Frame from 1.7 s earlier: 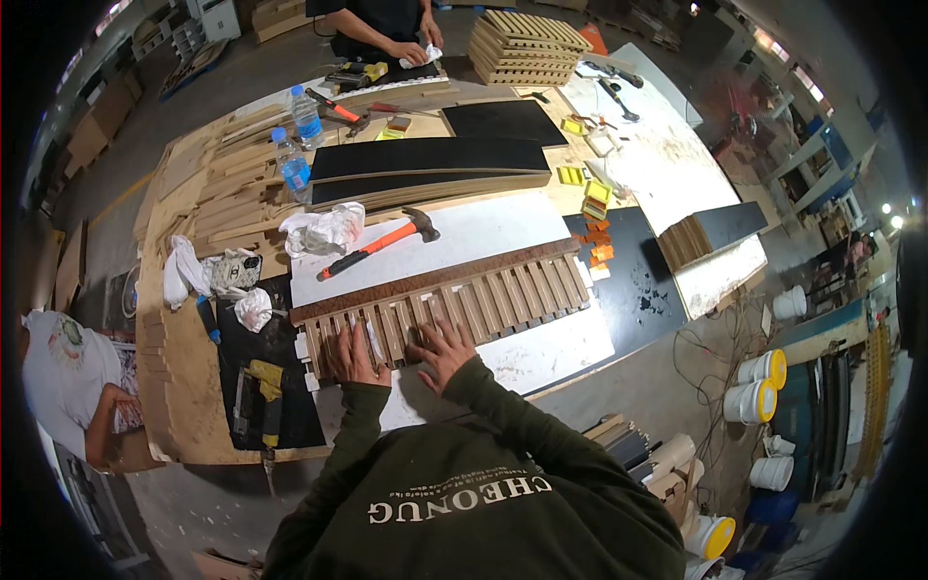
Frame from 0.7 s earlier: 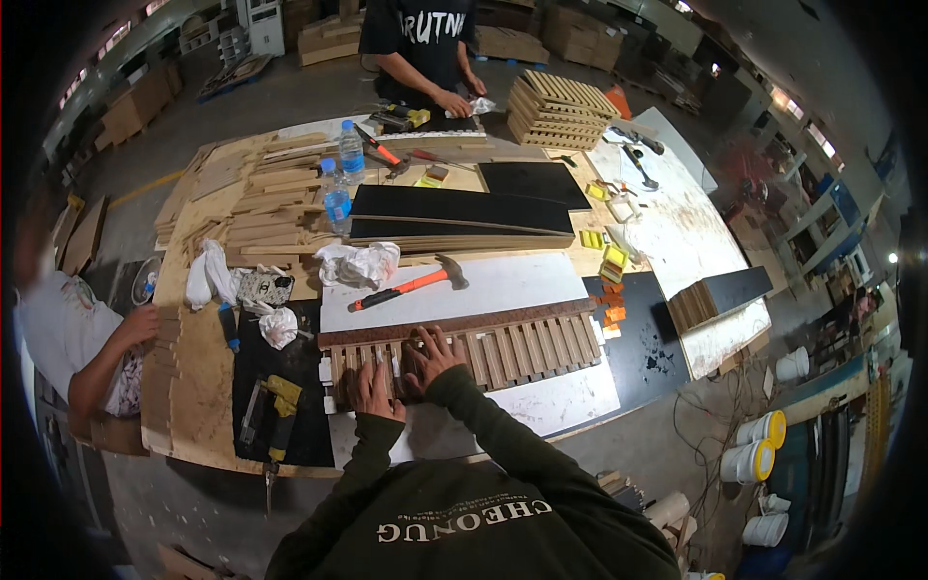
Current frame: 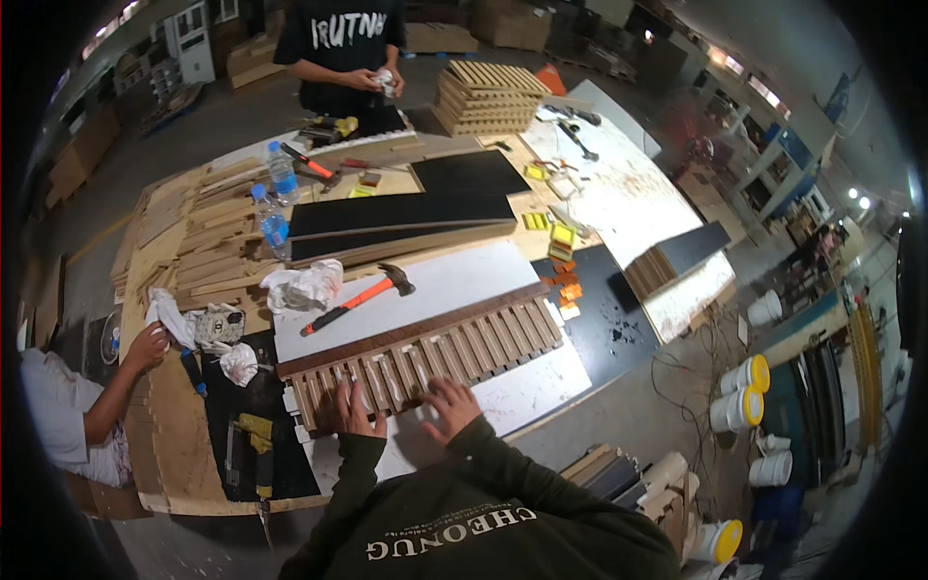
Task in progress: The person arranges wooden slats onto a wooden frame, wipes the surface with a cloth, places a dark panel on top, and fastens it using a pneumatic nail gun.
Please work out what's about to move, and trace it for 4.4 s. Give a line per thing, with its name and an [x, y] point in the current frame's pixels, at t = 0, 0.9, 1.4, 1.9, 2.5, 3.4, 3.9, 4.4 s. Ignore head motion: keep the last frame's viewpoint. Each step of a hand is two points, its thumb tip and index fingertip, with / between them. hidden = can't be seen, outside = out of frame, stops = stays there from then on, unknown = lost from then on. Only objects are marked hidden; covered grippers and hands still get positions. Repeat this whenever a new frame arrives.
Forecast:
left hand: [379, 415]/[357, 381] [439, 398]/[388, 341] [436, 377]/[391, 321] [455, 387]/[412, 338] [448, 395]/[398, 355] [461, 388]/[420, 348] [459, 393]/[420, 353] unknown
right hand: [424, 423]/[424, 393] [513, 376]/[513, 350] [504, 358]/[502, 333] [458, 362]/[447, 335] [445, 360]/[432, 336] [526, 336]/[519, 315] [535, 336]/[529, 314] [549, 359]/[539, 334]

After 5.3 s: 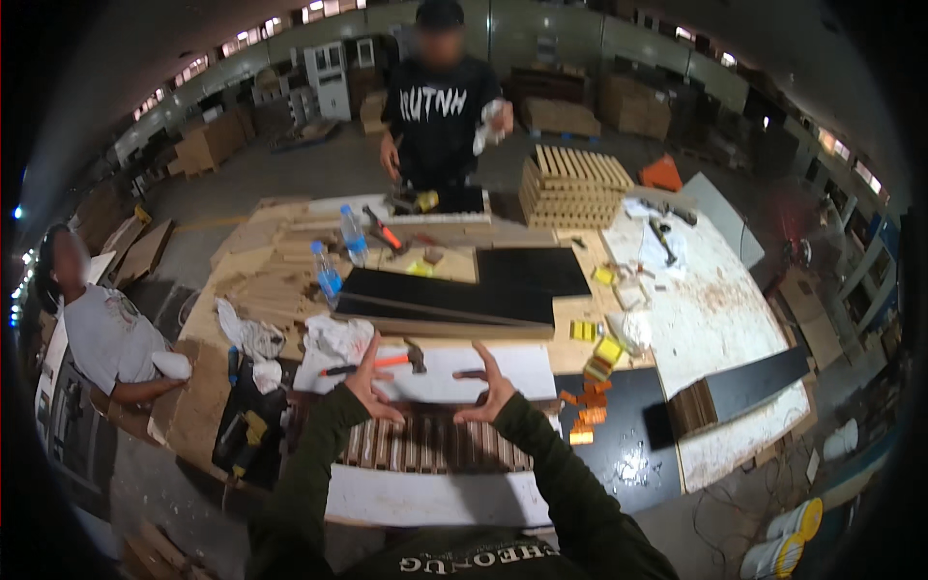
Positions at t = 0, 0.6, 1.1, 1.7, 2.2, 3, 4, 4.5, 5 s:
left hand: [403, 420]/[369, 338] [384, 405]/[364, 332] [359, 382]/[359, 380] [473, 505]/[470, 502] [470, 425]/[469, 426] [475, 436]/[442, 351] [427, 496]/[419, 445] [462, 530]/[463, 498] [462, 531]/[463, 501]
right hand: [457, 420]/[481, 343] [452, 397]/[476, 320] [440, 398]/[457, 333] [545, 430]/[569, 406] [621, 382]/[687, 335] [543, 434]/[588, 365] [549, 472]/[580, 423] [532, 466]/[563, 435] [536, 476]/[547, 449]

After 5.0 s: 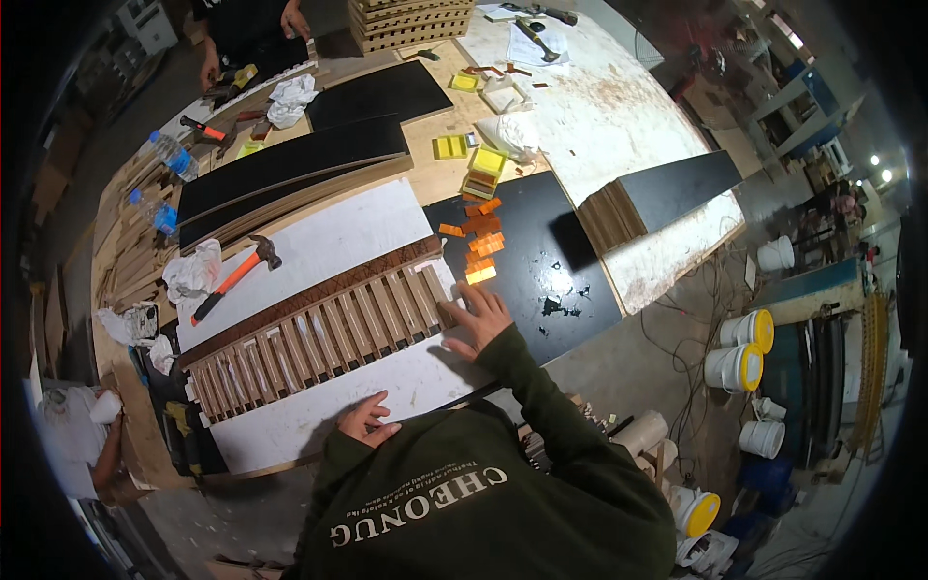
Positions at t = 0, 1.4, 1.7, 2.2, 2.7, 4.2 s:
right hand: [447, 340]/[449, 304] [459, 329]/[449, 309] [448, 330]/[427, 306] [430, 353]/[416, 310] [430, 366]/[412, 324] [374, 356]/[361, 312]

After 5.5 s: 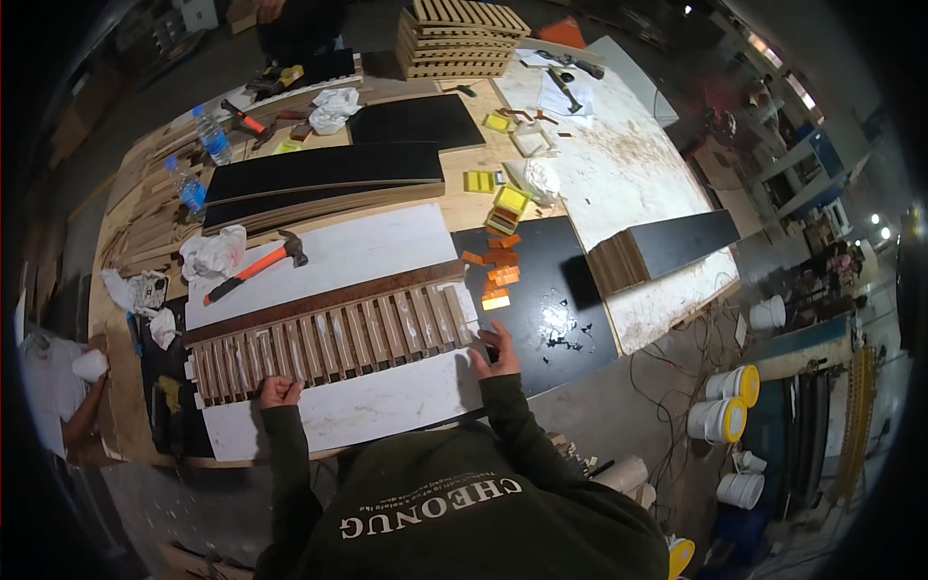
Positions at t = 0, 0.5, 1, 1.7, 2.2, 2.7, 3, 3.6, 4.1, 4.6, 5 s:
crumpled white cloth with pink stains: [213, 254] [213, 254] [213, 254] [213, 254] [213, 254] [213, 254] [193, 264] [238, 280] [212, 291] [233, 292] [186, 316]
left hand: [298, 382]/[286, 383] [305, 381]/[292, 383] [301, 397]/[278, 387] [311, 399]/[274, 383] [312, 406]/[283, 393] [223, 414]/[218, 404] [191, 388]/[187, 372] [120, 345]/[117, 333] [120, 344]/[119, 337] [120, 338]/[118, 327] [115, 349]/[114, 341]
right hand: [472, 353]/[496, 322] [472, 339]/[498, 309] [485, 335]/[510, 306] [479, 341]/[500, 316] [498, 326]/[519, 300] [217, 275]/[221, 231] [200, 265]/[198, 245] [214, 301]/[190, 298] [179, 337]/[182, 317] [156, 354]/[157, 335] [156, 363]/[158, 344]

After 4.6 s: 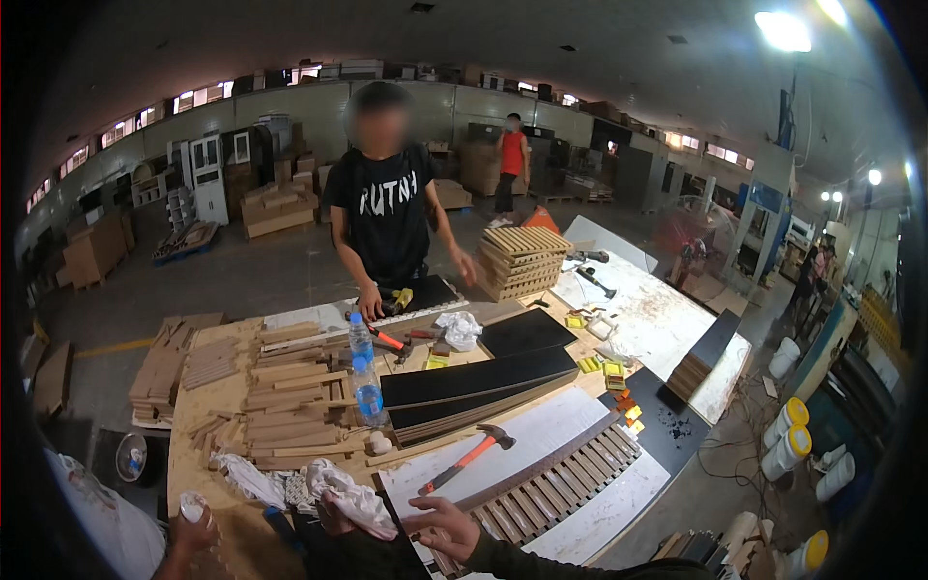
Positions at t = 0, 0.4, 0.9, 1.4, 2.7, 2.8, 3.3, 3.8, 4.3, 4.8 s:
crumpled white cloth with pink stains: [352, 500] [358, 518] hidden hidden [449, 506] [462, 507] [486, 521] [427, 526] [438, 519] [438, 519]
right hand: [417, 540]/[401, 525] [401, 553]/[392, 536] [411, 513]/[399, 518] [449, 476]/[425, 450] [469, 530]/[450, 524] [474, 527]/[453, 520] [490, 520]/[466, 517] [474, 510]/[464, 492] [466, 515]/[463, 490] [481, 514]/[466, 502]

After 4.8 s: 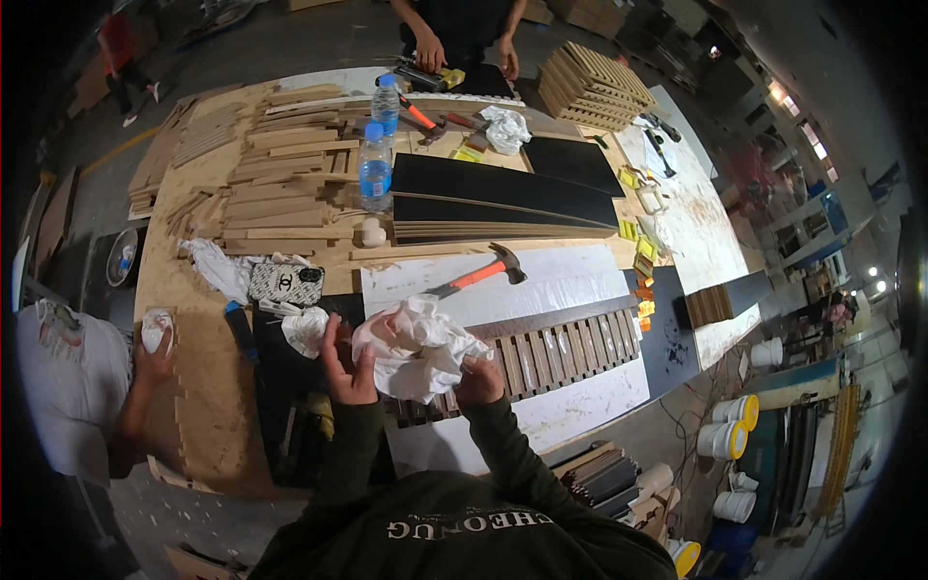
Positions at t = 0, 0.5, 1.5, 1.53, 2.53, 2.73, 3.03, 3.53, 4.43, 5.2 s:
crumpled white cloth with pink stains: [418, 349] [415, 357] [399, 246] stops
long black panel: [508, 187] [508, 187] [508, 187] [508, 187] [508, 187] [508, 187] [502, 196] [508, 213] [547, 387] [527, 355]
left hand: [362, 346]/[338, 320] [417, 350]/[398, 319] [479, 428]/[460, 371] [480, 434]/[464, 374] outside [392, 163]/[385, 163] [388, 202]/[374, 188] [411, 202]/[382, 194] [420, 426]/[394, 424] [408, 390]/[381, 384]
right hand: [467, 360]/[456, 337] [412, 359]/[406, 347] [448, 372]/[416, 350] [454, 373]/[422, 351] [655, 250]/[651, 265] [617, 233]/[613, 231] [588, 230]/[603, 219] [602, 236]/[602, 233] [654, 343]/[653, 337] [635, 326]/[635, 316]

